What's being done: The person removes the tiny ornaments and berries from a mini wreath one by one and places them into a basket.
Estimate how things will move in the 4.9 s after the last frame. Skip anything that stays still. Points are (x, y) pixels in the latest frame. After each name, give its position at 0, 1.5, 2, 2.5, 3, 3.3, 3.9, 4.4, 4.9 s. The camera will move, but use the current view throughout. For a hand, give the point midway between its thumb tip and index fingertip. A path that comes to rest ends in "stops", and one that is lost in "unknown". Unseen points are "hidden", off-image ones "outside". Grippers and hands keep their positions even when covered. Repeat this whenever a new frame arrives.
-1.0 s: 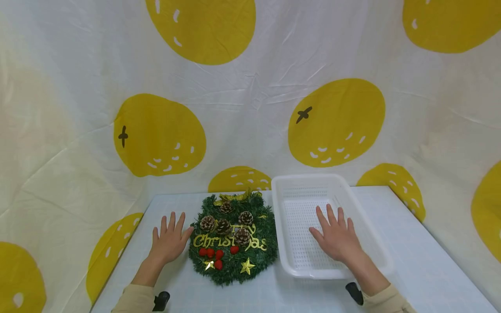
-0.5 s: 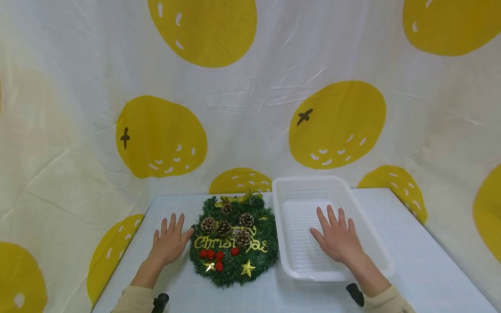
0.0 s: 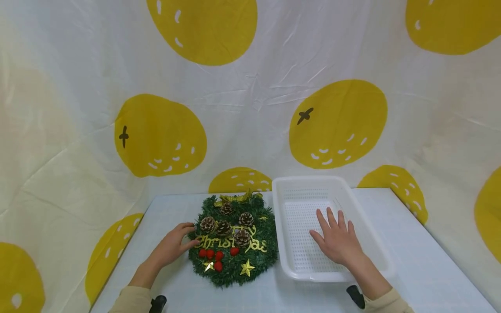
white-tipped pine cone: (241, 237) (241, 237) (241, 237) (243, 236) (242, 237) (242, 236) (239, 235) (236, 222) (251, 195)

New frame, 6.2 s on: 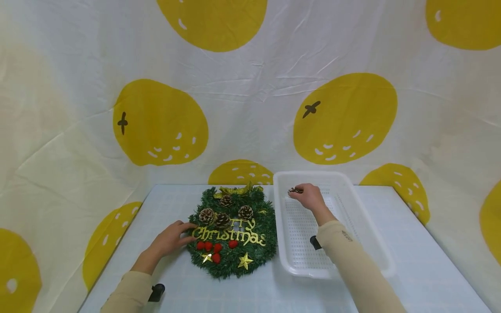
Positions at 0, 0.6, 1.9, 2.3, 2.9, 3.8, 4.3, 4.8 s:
white-tipped pine cone: (296, 190) (295, 196) hidden (293, 204) stops
right hand: (291, 193) (291, 199) (276, 199) (258, 213) (239, 231) (230, 242) stops

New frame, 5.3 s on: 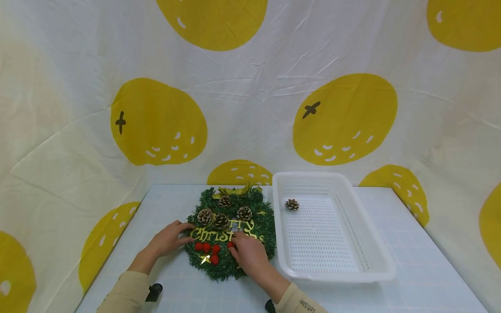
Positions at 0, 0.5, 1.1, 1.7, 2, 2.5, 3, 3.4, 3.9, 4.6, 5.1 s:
red berry ornament: (231, 244) (232, 242) (232, 226) (255, 189) (271, 179) (296, 181) (307, 191) (305, 194) (303, 196) hidden hidden
right hand: (228, 253) (229, 248) (228, 227) (251, 191) (268, 180) (294, 181) (306, 191) (304, 196) (302, 199) (293, 190) (273, 186)

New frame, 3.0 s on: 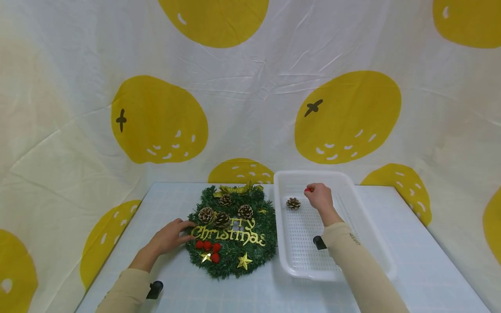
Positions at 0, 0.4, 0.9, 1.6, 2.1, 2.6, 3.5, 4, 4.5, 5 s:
red berry ornament: (308, 190) (306, 193) (305, 195) hidden hidden (298, 197) stops
right hand: (307, 190) (306, 195) (303, 198) (295, 189) (275, 185) (248, 197) (218, 230) (213, 242) (213, 248) (212, 252)

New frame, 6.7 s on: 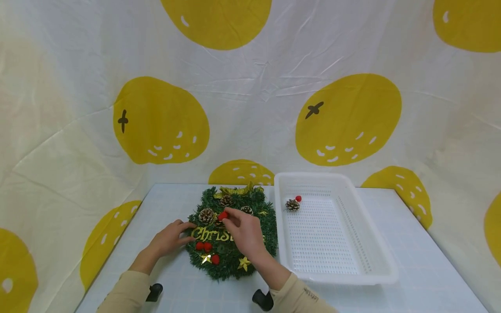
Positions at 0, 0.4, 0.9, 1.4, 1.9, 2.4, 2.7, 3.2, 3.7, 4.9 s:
red berry ornament: (223, 216) (231, 199) (251, 183) (269, 178) (290, 181) (306, 191) (307, 196) (306, 199) (301, 205) (301, 205)
right hand: (221, 217) (230, 200) (248, 184) (267, 177) (289, 180) (307, 190) (308, 196) (307, 200) (308, 199) (263, 187)

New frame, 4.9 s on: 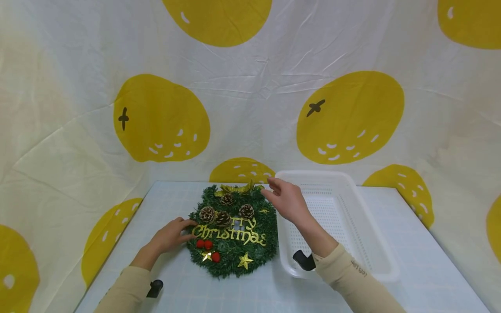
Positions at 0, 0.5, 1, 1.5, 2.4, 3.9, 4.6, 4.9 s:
red berry ornament: (216, 257) (216, 257) (216, 257) (216, 257) (215, 256) (214, 255) (222, 233) (229, 216)
right hand: (263, 185) (241, 203) (222, 226) (211, 243) (208, 256) (209, 259) (216, 235) (224, 217)

